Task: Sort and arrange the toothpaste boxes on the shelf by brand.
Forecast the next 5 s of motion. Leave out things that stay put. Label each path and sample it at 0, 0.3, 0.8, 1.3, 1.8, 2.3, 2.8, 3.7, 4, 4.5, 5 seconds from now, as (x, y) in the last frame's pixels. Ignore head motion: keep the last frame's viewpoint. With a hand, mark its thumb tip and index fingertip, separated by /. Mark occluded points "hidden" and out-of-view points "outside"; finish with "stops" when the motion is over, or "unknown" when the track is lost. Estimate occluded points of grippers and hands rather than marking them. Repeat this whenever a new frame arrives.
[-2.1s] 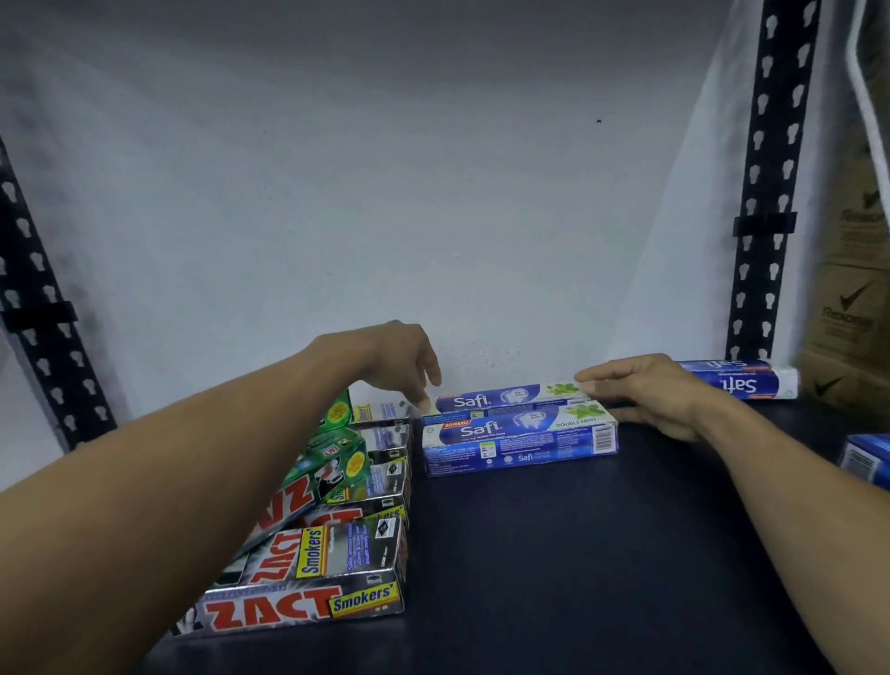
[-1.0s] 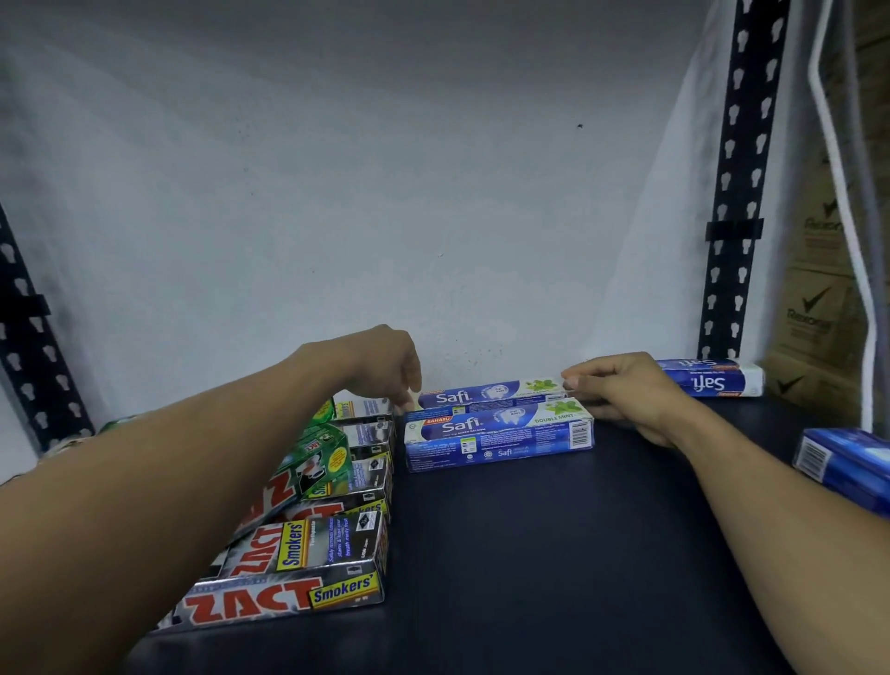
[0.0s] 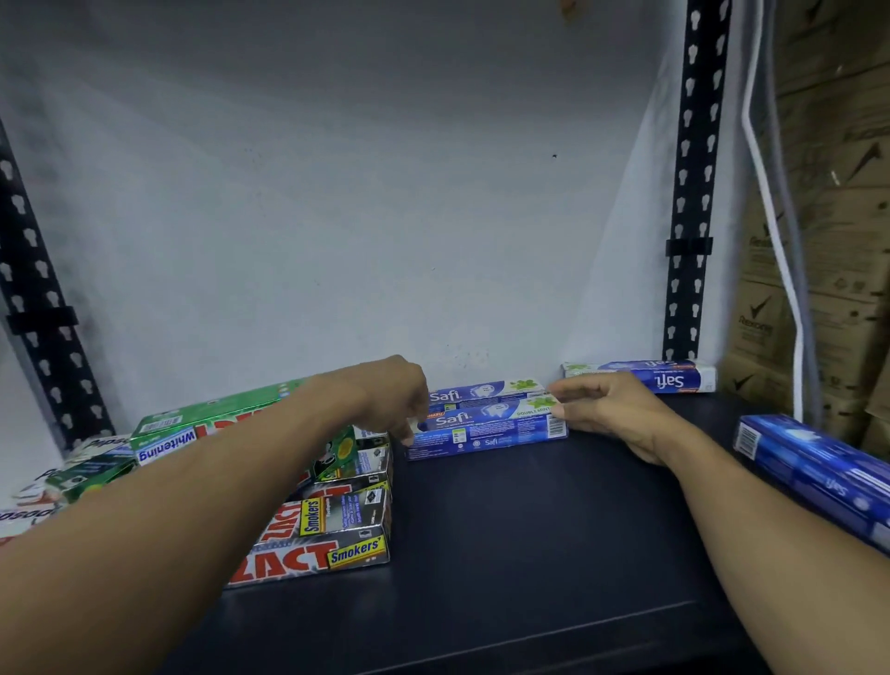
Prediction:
blue Safi toothpaste box: (827, 473) (827, 473) (855, 508) (641, 616) (565, 555) (531, 453) (539, 537) (532, 501) (501, 475) (504, 465) (499, 465)
left hand: (413, 439)/(420, 417) (498, 482)/(497, 453) (544, 573)/(540, 554) (539, 611)/(539, 504) (503, 539)/(479, 492) (532, 452)/(523, 416) (549, 482)/(571, 484) (373, 528)/(364, 496) (361, 555)/(361, 506) (353, 517)/(357, 485) (373, 435)/(391, 403)
right hand: (553, 417)/(549, 393) (588, 441)/(585, 405) (846, 549)/(808, 467) (662, 606)/(603, 537) (631, 593)/(605, 494) (544, 532)/(580, 465) (628, 547)/(593, 459) (576, 513)/(562, 453) (544, 486)/(532, 437) (549, 470)/(556, 423) (544, 464)/(551, 426)

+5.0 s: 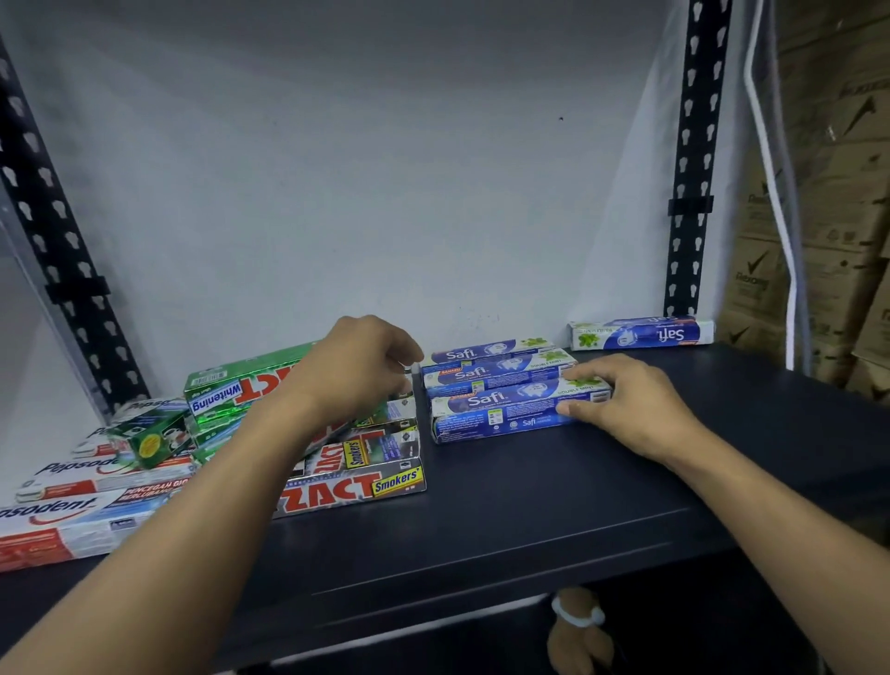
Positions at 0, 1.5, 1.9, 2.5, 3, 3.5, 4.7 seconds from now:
blue Safi toothpaste box: (641, 333) (641, 333) (641, 333) (641, 333) (628, 335) (633, 341) (707, 445)
left hand: (404, 382)/(418, 355) (451, 398)/(447, 384) (426, 370)/(431, 352) (435, 388)/(442, 370) (543, 424)/(534, 376) (531, 420)/(535, 380) (812, 539)/(716, 413)
right hand: (558, 406)/(564, 373) (593, 349)/(598, 346) (569, 360)/(563, 350) (572, 361)/(565, 347) (641, 341)/(633, 311) (627, 355)/(637, 321) (709, 401)/(699, 416)

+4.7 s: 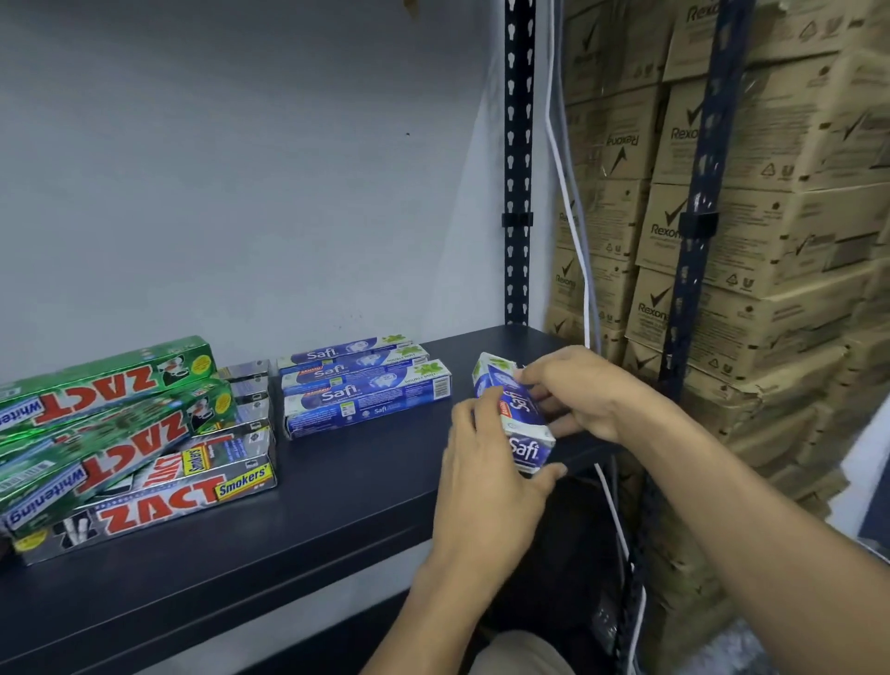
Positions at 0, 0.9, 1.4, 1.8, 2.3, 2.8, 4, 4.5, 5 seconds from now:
blue Safi toothpaste box: (512, 412) (422, 430) (380, 434) (388, 423) stops
left hand: (571, 470)/(512, 385) (322, 447)/(300, 399) (252, 484)/(245, 455) (314, 453)/(297, 429) (309, 458)/(288, 415) (306, 458)/(291, 427) (290, 406)/(297, 390) (307, 404)/(298, 395) (313, 457)/(301, 422)
right hand: (516, 377)/(511, 390) (428, 433)/(413, 393) (379, 432)/(370, 397) (437, 418)/(439, 371) (441, 421)/(445, 391) (439, 419)/(445, 392) (447, 377)/(437, 361) (461, 364)/(454, 357) (452, 408)/(446, 384)

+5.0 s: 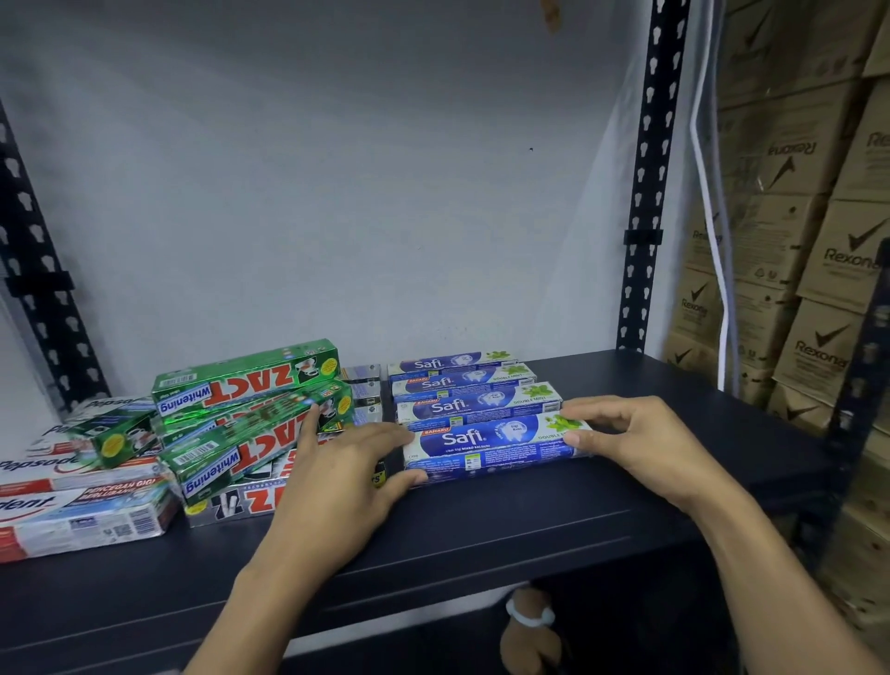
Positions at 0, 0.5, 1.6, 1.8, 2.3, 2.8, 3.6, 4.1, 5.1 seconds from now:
green Zact Whitening toothpaste box: (246, 380) (246, 380) (246, 377) (267, 374) (418, 381) (529, 368) (591, 365) (591, 359) (584, 355)
left hand: (427, 472)/(415, 434) (342, 449)/(340, 427) (215, 457)/(195, 421) (213, 450)/(145, 377) (356, 373)/(363, 348) (488, 354)/(486, 330) (491, 415)/(485, 396) (497, 331)/(503, 321) (544, 358)/(540, 351)
right hand: (566, 440)/(560, 413) (509, 398)/(503, 379) (282, 374)/(249, 346) (299, 369)/(271, 351) (462, 372)/(434, 344) (562, 393)/(546, 334) (609, 360)/(577, 351) (621, 370)/(612, 339) (612, 358)/(610, 333)

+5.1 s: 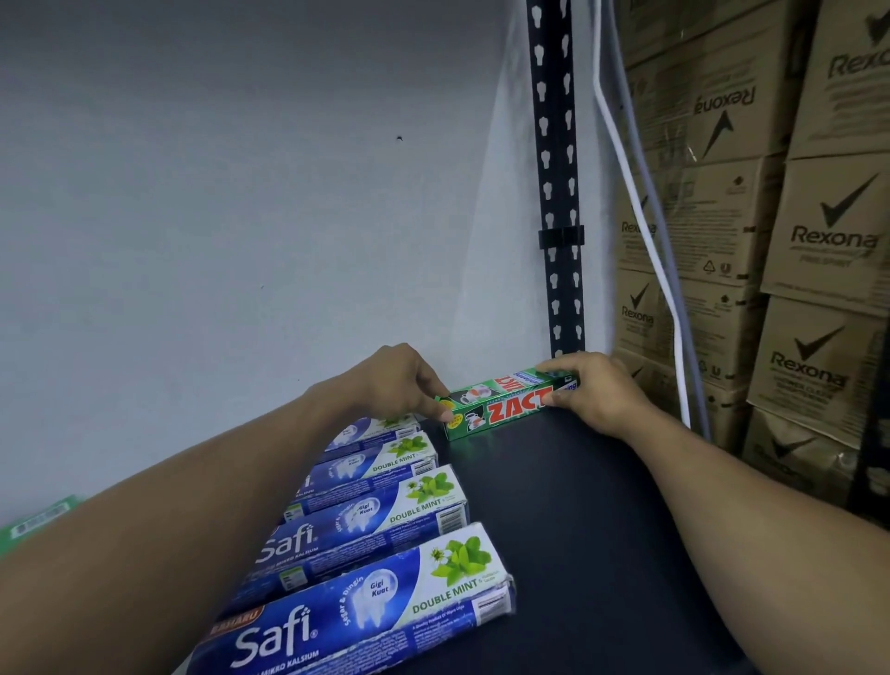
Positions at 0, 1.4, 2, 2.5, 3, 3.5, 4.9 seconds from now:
green Zact Whitening toothpaste box: hidden outside outside (100, 591) (514, 433) (566, 456) (530, 426)
left hand: (453, 417)/(450, 404) outside outside outside outside/(284, 586) outside/(287, 599) (418, 454)/(417, 434)
right hand: (545, 399)/(540, 364) outside outside (118, 659)/(73, 508) (524, 481)/(506, 395) (564, 443)/(550, 438) (580, 417)/(576, 390)

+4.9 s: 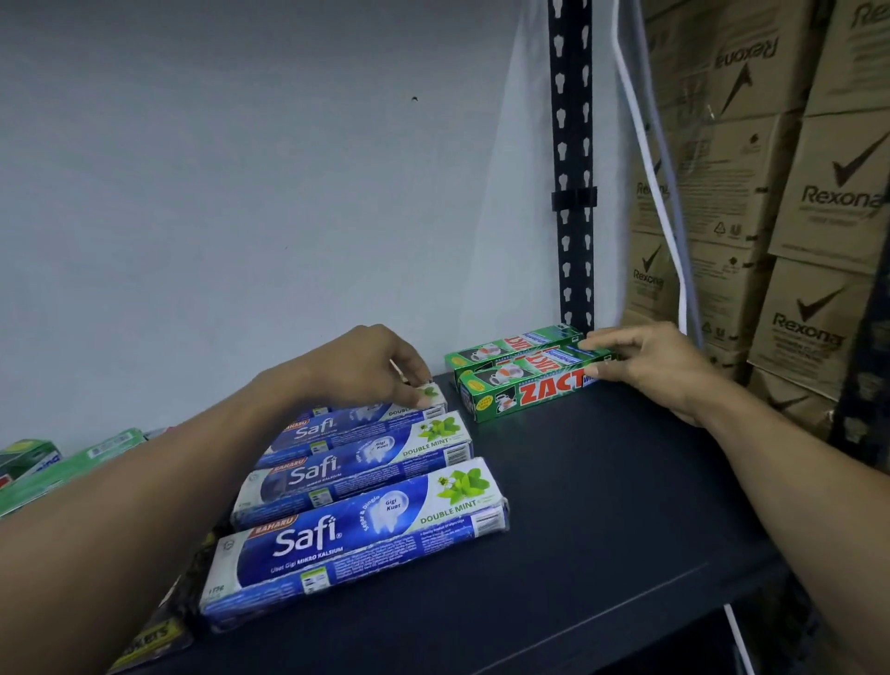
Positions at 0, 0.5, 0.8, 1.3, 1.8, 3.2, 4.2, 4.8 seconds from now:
green Zact Whitening toothpaste box: (535, 381) (536, 381) (536, 379) (536, 379) (542, 381) (583, 354) stops
green Zact Whitening toothpaste box: (70, 470) (70, 470) (70, 470) (70, 470) (70, 470) (84, 500) (315, 451) (491, 380)
left hand: (429, 401)/(429, 384) (470, 368)/(466, 364) (461, 359)/(457, 340) (464, 361)/(464, 355) (491, 398)/(484, 371) outside (69, 610)/(42, 513) (482, 410)/(446, 355)
right hand: (583, 373)/(580, 347) (583, 365)/(581, 341) (590, 329)/(588, 316) (573, 334)/(571, 329) (612, 367)/(588, 344) (55, 521)/(29, 470) (206, 465)/(241, 401) (458, 550)/(506, 419)

